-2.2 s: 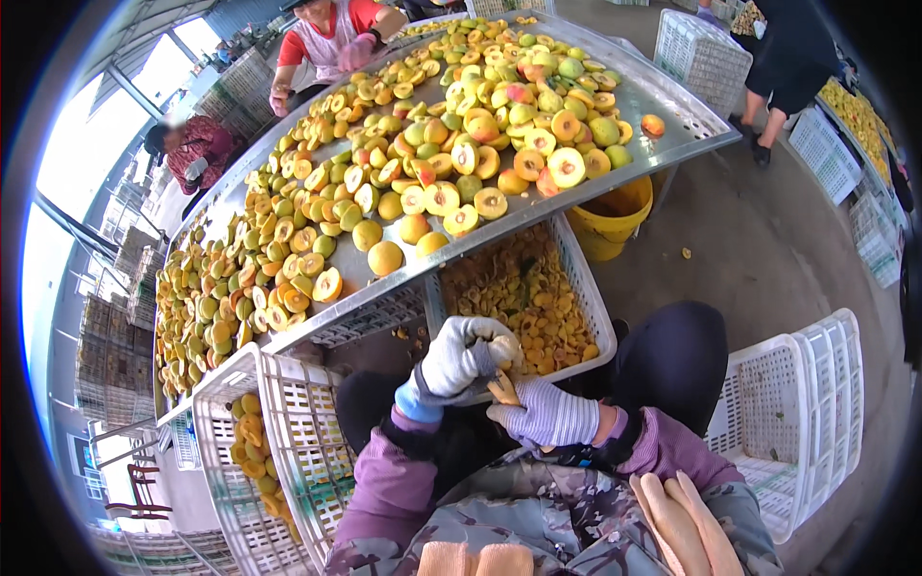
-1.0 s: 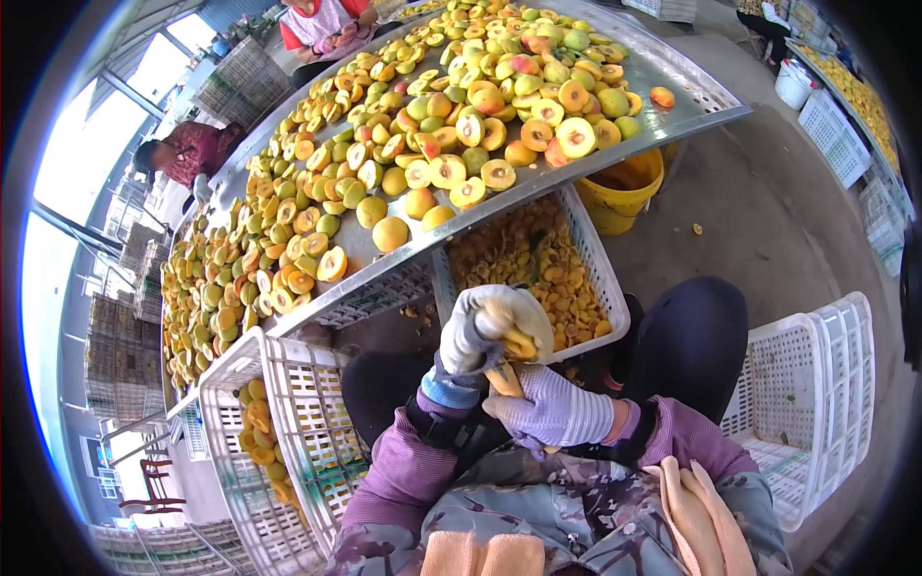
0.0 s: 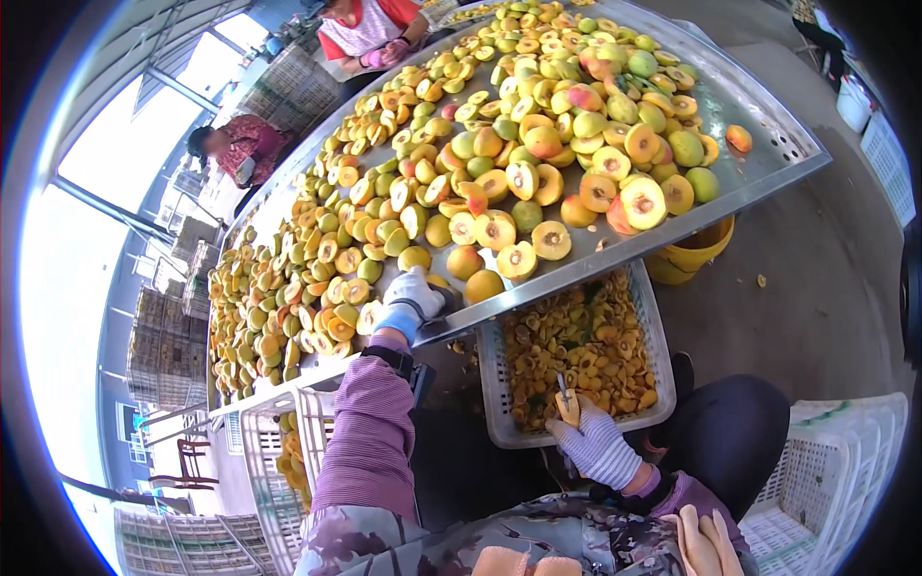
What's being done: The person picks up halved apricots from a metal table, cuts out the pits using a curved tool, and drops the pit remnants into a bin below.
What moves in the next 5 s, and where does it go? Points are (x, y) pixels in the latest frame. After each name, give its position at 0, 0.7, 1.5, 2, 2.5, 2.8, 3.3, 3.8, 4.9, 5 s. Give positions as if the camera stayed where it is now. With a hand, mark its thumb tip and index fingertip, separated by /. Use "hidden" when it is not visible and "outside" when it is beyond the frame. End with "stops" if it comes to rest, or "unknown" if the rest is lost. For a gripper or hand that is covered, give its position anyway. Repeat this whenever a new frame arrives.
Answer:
curved pitting tool with wooden handle: (568, 406) (534, 423) (537, 442) (529, 457) (555, 411) (568, 404) (561, 407) (533, 423) (546, 426) (557, 417)
yellow-orange apricot half: (436, 285) (503, 418) (528, 434) (538, 438) hidden hidden hidden hidden hidden hidden
blushed orange apricot half: (464, 262) (464, 262) (464, 262) (464, 262) (464, 262) (464, 262) (454, 302) (516, 414) (384, 411) (384, 411)
left hand: (442, 292)/(420, 276) (461, 382)/(513, 365) (503, 400)/(536, 390) (509, 406)/(553, 412) (254, 439)/(237, 433) (421, 284)/(404, 267) (418, 299)/(444, 274) (483, 396)/(526, 383) (358, 407)/(378, 401) (331, 409)/(344, 400)
right hand: (550, 420)/(560, 409) (530, 440)/(549, 423) (527, 459)/(527, 444) (514, 478)/(524, 485) (536, 426)/(539, 436) (553, 415)/(555, 428) (547, 422)/(566, 405) (534, 439)/(553, 422) (532, 463)/(539, 473) (543, 434)/(546, 446)

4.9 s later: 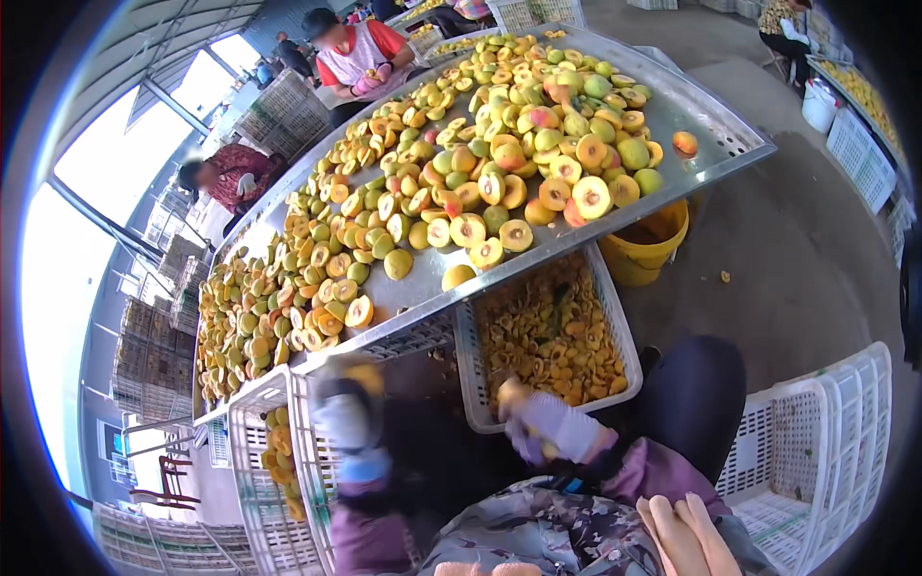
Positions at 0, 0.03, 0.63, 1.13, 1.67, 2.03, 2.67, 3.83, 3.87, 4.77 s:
curved pitting tool with wooden handle: (513, 395) (524, 390) (536, 376) (541, 344) (426, 258) (451, 366) (463, 420) (535, 355) (532, 353) (496, 383)
yellow apricot half: (458, 278) (458, 278) (440, 273) (410, 276) (387, 309) (410, 354) (433, 399) hidden hidden hidden
yellow apricot half with pit: (486, 253) (486, 253) (486, 253) (486, 253) (486, 253) (486, 253) (486, 253) (464, 252) (454, 258) (487, 365)
left hand: (340, 374)/(357, 371) (314, 381)/(326, 375) (456, 278)/(433, 276) (417, 278)/(415, 265) (367, 317)/(395, 284) (372, 345)/(425, 320) (401, 384)/(460, 371) (463, 264)/(455, 248) (456, 263)/(448, 254) (449, 343)/(491, 336)
right hand: (502, 430)/(510, 441) (512, 407)/(516, 419) (527, 385)/(529, 400) (528, 354)/(535, 363) (415, 277)/(426, 250) (454, 383)/(461, 359) (443, 440)/(443, 422) (518, 368)/(529, 369) (518, 368)/(534, 361) (491, 401)/(505, 386)

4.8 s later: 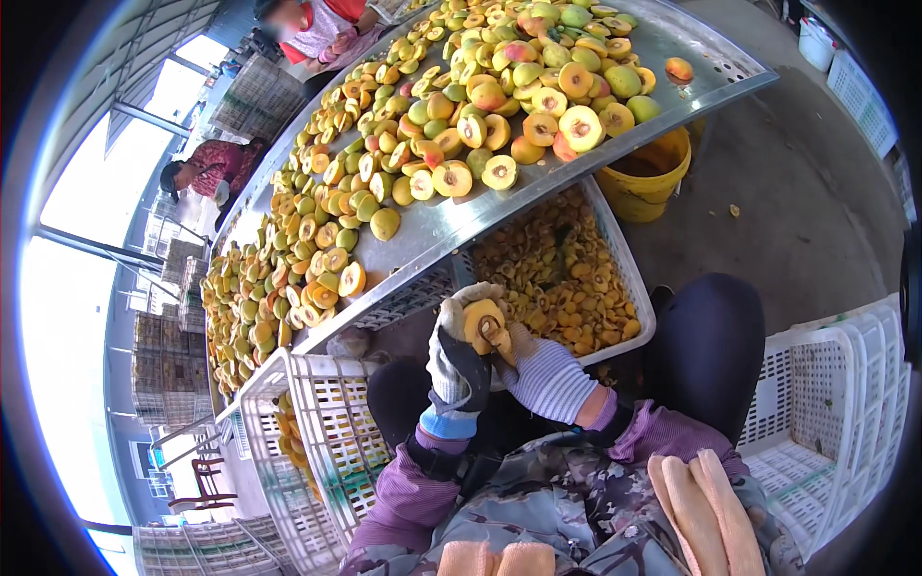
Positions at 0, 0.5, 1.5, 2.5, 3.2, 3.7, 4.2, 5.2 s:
curved pitting tool with wooden handle: (500, 340) (501, 337) (517, 365) (544, 323) (509, 331) (514, 343) stops
yellow apricot half with pit: (483, 324) (479, 321) (506, 320) hidden hidden hidden hidden hidden
large apricot half with pit: (452, 179) (452, 179) (452, 179) (452, 179) (460, 283) (487, 331) stops
left hand: (441, 303)/(488, 290) (431, 302)/(473, 287) (505, 311)/(513, 327) (334, 260)/(322, 221) (446, 275)/(450, 259) (453, 312)/(483, 295) (453, 310)/(487, 293) (455, 310)/(469, 310)
right hand: (496, 360)/(510, 342) (499, 357)/(513, 329) (492, 395)/(487, 382) (529, 339)/(536, 354) (503, 349)/(527, 333) (518, 359)/(533, 340) (503, 363)/(514, 339) (501, 366)/(512, 348)

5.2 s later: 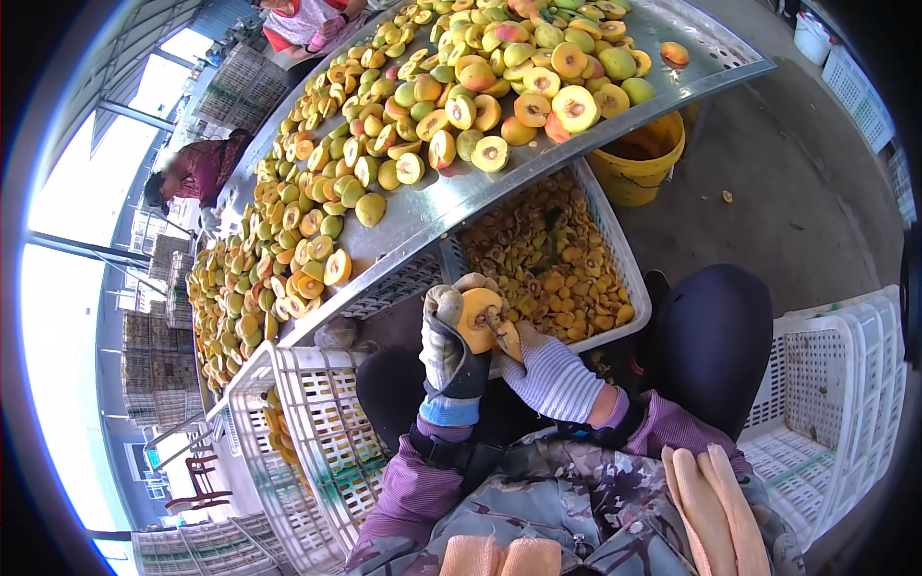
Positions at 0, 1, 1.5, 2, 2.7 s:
curved pitting tool with wooden handle: (507, 338) (498, 365) (529, 323) (539, 306) (496, 337)
small pale yellow apricot half: (409, 168) (409, 168) (409, 168) (415, 170) (465, 321)
left hand: (444, 299)/(458, 299) (439, 283)/(499, 294) (231, 352)/(205, 336) (412, 182)/(398, 165) (430, 297)/(468, 282)
right hand: (493, 356)/(504, 337) (485, 389)/(504, 404) (515, 331)/(520, 349) (522, 322)/(529, 333) (500, 354)/(516, 331)

